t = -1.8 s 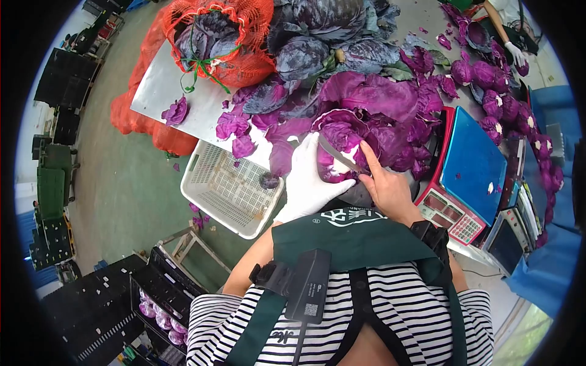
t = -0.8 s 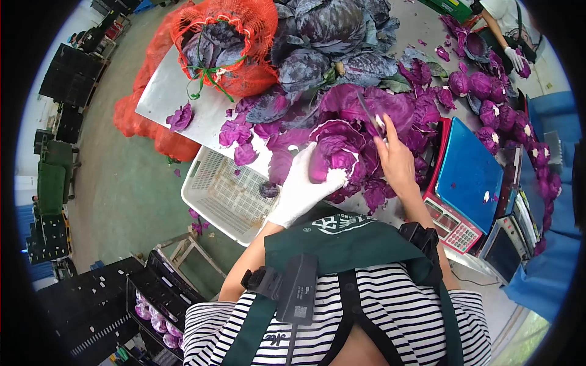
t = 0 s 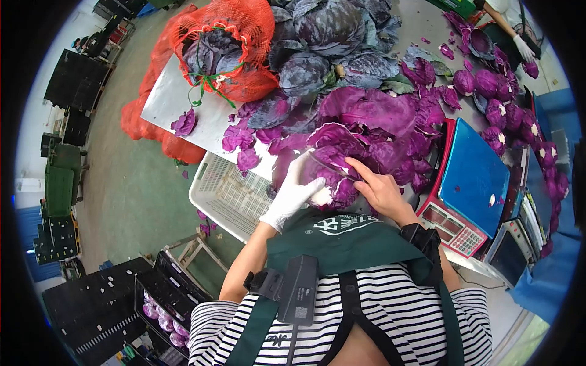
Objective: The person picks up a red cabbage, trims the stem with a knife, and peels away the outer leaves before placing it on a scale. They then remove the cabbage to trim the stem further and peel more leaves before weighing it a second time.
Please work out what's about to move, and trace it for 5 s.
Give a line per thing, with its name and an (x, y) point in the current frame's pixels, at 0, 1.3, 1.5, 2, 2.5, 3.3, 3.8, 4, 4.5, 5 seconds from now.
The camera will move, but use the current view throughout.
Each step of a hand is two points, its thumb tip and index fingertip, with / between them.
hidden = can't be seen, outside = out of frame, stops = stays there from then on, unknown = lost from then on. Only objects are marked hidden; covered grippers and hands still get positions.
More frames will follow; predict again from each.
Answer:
red cabbage head: (328, 179) (336, 180) (334, 187) (341, 194) (330, 197) (332, 160) (332, 159) (332, 160) (336, 156) (337, 163)
curved knife with wooden handle: (344, 174) (399, 121) (342, 174) (387, 114) (421, 110) (346, 171) (340, 167) (371, 132) (365, 154) (363, 147)
left hand: (323, 182)/(310, 153) (336, 196)/(313, 155) (340, 200)/(316, 158) (344, 215)/(323, 165) (333, 209)/(313, 167) (313, 150)/(298, 147) (319, 151)/(298, 148) (319, 152)/(297, 151) (331, 156)/(304, 146) (343, 171)/(308, 152)
right hand: (354, 184)/(350, 156) (378, 125)/(389, 94) (348, 191)/(340, 167) (371, 126)/(375, 129) (403, 118)/(405, 121) (353, 182)/(365, 139) (350, 178)/(360, 140) (373, 153)/(367, 139) (359, 175)/(363, 147) (354, 174)/(371, 151)

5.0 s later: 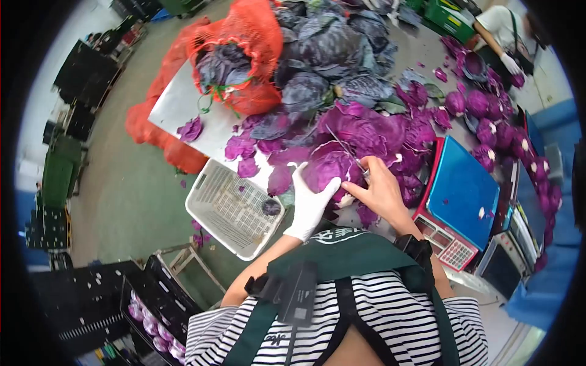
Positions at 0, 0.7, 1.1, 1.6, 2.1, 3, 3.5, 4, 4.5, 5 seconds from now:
red cabbage head: (331, 175) (341, 181) (332, 189) (336, 193) (339, 196) (336, 213) (308, 183) (329, 177) stops
curved knife with wooden handle: (356, 160) (364, 168) (422, 136) (389, 151) (353, 167) (336, 183) (371, 158) (345, 184) (342, 176) (366, 134)
left hand: (337, 181)/(306, 164) (345, 192)/(319, 161) (337, 202)/(318, 165) (341, 211)/(323, 171) (343, 217)/(320, 176) (341, 235)/(327, 181) (299, 190)/(290, 164) (306, 172)/(313, 166) (316, 174)/(312, 165) (315, 180)/(310, 165)
right hand: (347, 184)/(364, 164) (368, 185)/(372, 172) (405, 153)/(409, 143) (353, 186)/(354, 175) (353, 181)/(360, 177) (339, 204)/(341, 190) (365, 174)/(361, 166) (350, 197)/(360, 160) (345, 190)/(352, 159) (371, 144)/(364, 140)

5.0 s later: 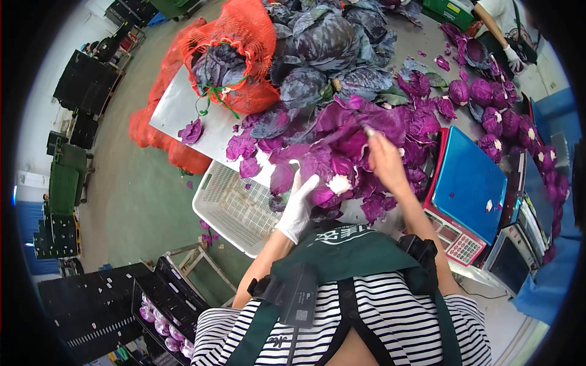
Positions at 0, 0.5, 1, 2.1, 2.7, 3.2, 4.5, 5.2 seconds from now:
red cabbage head: (328, 176) (321, 174) (324, 180) (324, 178) (326, 181) (325, 178) (284, 153) (295, 170)
curved knife with wooden handle: (365, 127) (351, 154) (334, 183) (379, 130) (354, 157) (361, 133) (373, 128) (360, 124)
curled purple cabbage leaf: hidden hidden hidden hidden hidden (339, 152) (367, 102) (367, 102)
left hand: (314, 176)/(310, 161) (309, 167)/(305, 155) (315, 174)/(306, 162) (327, 190)/(310, 154) (329, 192)/(310, 155) (337, 199)/(297, 151) (289, 151)/(299, 127) (283, 164)/(302, 141)
right hand: (371, 137)/(364, 133) (377, 139)/(385, 109) (345, 189)/(346, 153) (371, 152)/(369, 151) (349, 187)/(354, 179) (361, 161)/(362, 157) (353, 151)/(359, 105) (346, 163)/(340, 146)

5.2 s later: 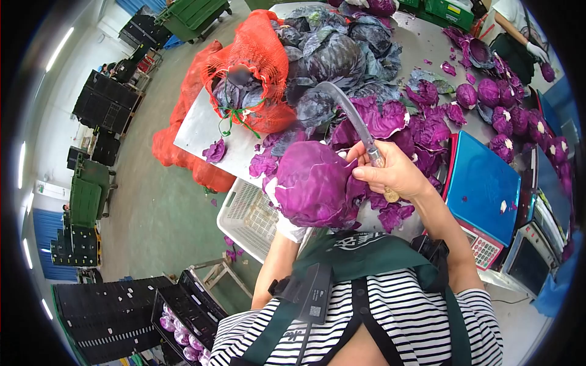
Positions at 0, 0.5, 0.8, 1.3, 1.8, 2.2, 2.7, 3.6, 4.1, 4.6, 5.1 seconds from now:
red cabbage head: (312, 183) (310, 166) (297, 156) (282, 155) (297, 163) (290, 156) (287, 155) (298, 156) (312, 155) (333, 167) (351, 188)
curved knife with wooden handle: (365, 137) (418, 138) (443, 137) (391, 135) (346, 136) (354, 141) (353, 146) (348, 141) (362, 133) (391, 142) (372, 198)
large purple cabbage leaf: hidden (349, 182) (364, 177) hidden hidden hidden hidden hidden hidden hidden hidden
left hand: (301, 177)/(318, 156) (272, 177)/(286, 160) (288, 171)/(265, 143) (284, 169)/(244, 144) (319, 185)/(252, 145) (299, 175)/(249, 145) (249, 166)/(266, 146) (273, 168)/(277, 159) (295, 170)/(284, 154) (345, 202)/(308, 130) (340, 218)/(348, 152)
right hand: (355, 173)/(350, 158) (395, 174)/(392, 166) (414, 173)/(414, 165) (356, 161)/(369, 122) (340, 170)/(341, 142) (339, 168)/(337, 148) (334, 166)/(339, 132) (329, 166)/(334, 156) (358, 142)/(357, 132) (384, 168)/(383, 167) (373, 209)/(402, 198)

